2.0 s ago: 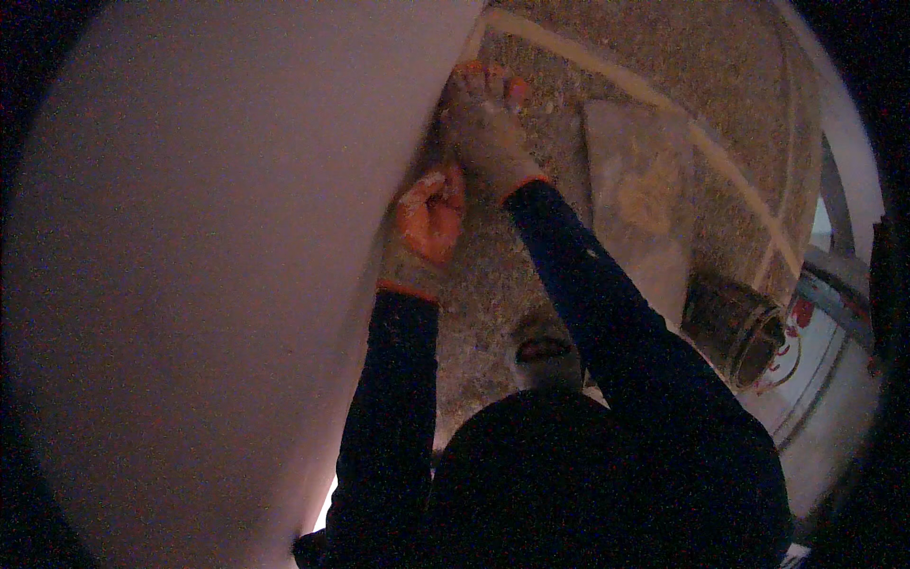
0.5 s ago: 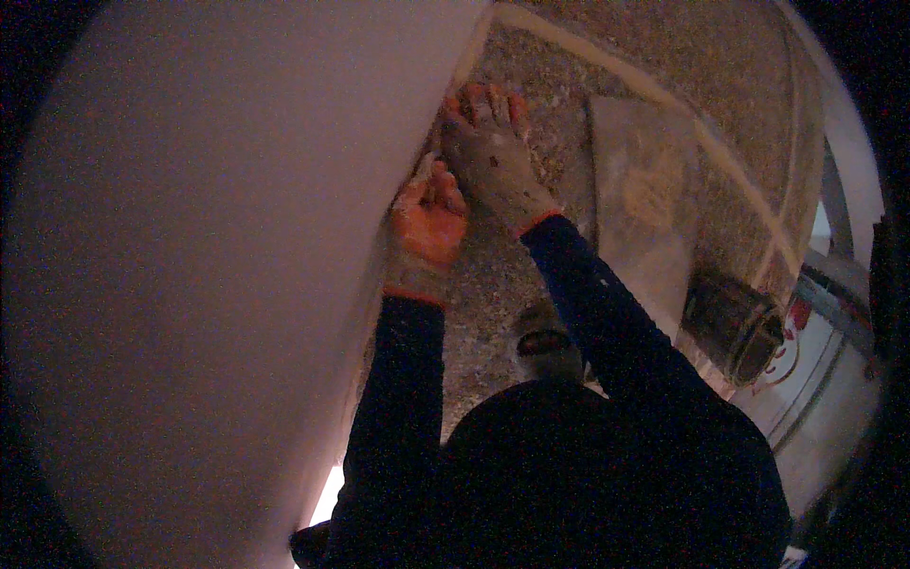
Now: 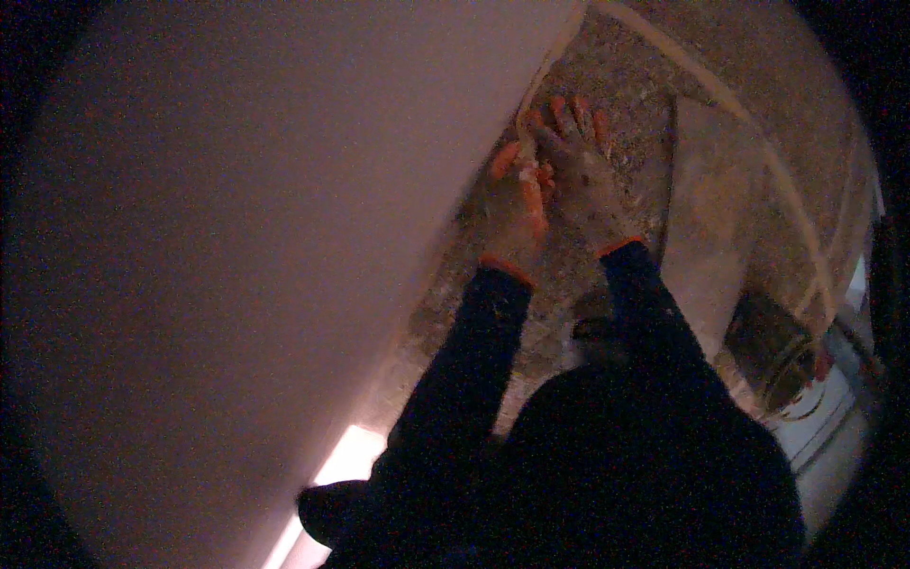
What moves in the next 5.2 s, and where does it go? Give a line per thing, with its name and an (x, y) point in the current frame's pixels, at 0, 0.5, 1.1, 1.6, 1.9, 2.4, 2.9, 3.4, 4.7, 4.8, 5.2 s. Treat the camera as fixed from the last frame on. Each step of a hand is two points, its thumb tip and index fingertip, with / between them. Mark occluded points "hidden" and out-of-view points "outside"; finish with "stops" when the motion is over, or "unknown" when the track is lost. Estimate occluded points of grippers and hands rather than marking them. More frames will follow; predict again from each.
left hand: (528, 158)/(522, 141) (476, 151)/(488, 141) (474, 169)/(490, 160) (481, 171)/(490, 159) (488, 174)/(495, 162) (507, 198)/(511, 184) (471, 209)/(478, 192) (472, 217)/(472, 196) (470, 238)/(460, 219) (467, 238)/(459, 218) (479, 204)/(471, 185)
right hand: (544, 159)/(532, 117) (515, 149)/(506, 101) (525, 169)/(518, 125) (525, 176)/(519, 136) (527, 175)/(521, 135) (549, 191)/(535, 149) (517, 203)/(505, 171) (497, 222)/(494, 177) (482, 231)/(476, 199) (474, 231)/(469, 200) (492, 202)/(484, 166)

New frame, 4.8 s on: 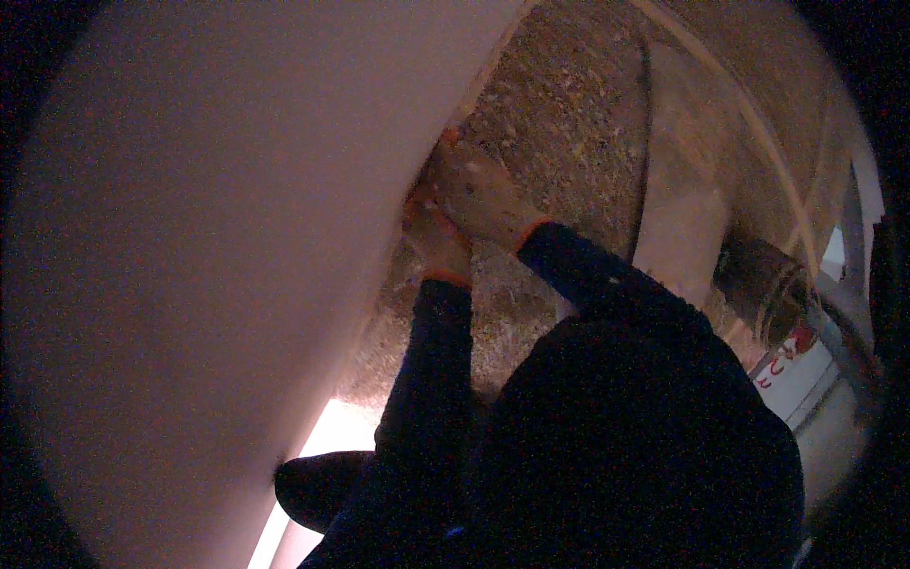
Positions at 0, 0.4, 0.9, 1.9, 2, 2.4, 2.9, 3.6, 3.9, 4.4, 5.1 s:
left hand: (435, 197)/(427, 180) (448, 164)/(439, 149) (473, 145)/(478, 136) (519, 176)/(502, 152) (508, 181)/(498, 147) (484, 163)/(487, 126) (476, 156)/(485, 120) (524, 183)/(500, 107) (470, 135)/(450, 87) (492, 132)/(466, 106) (533, 93)/(476, 79)
right hand: (442, 186)/(435, 155) (459, 159)/(450, 125) (639, 212)/(622, 171) (666, 256)/(664, 220) (677, 257)/(674, 219) (683, 259)/(655, 221) (814, 262)/(821, 249) (794, 248)/(798, 240) (809, 247)/(815, 242) outside (556, 1)/outside

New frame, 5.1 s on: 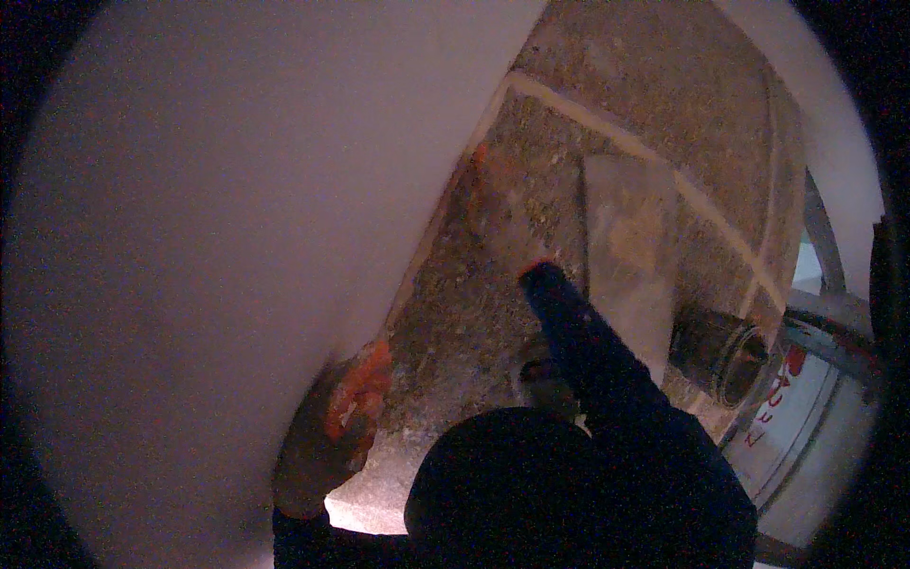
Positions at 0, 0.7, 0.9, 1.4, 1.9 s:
left hand: (397, 397)/(382, 348) (376, 398)/(381, 362) (378, 394)/(383, 354) (377, 411)/(383, 375) (396, 433)/(400, 403)
right hand: (476, 191)/(482, 150) (506, 120)/(510, 91) (499, 110)/(500, 82) (469, 207)/(471, 174) (463, 244)/(463, 208)

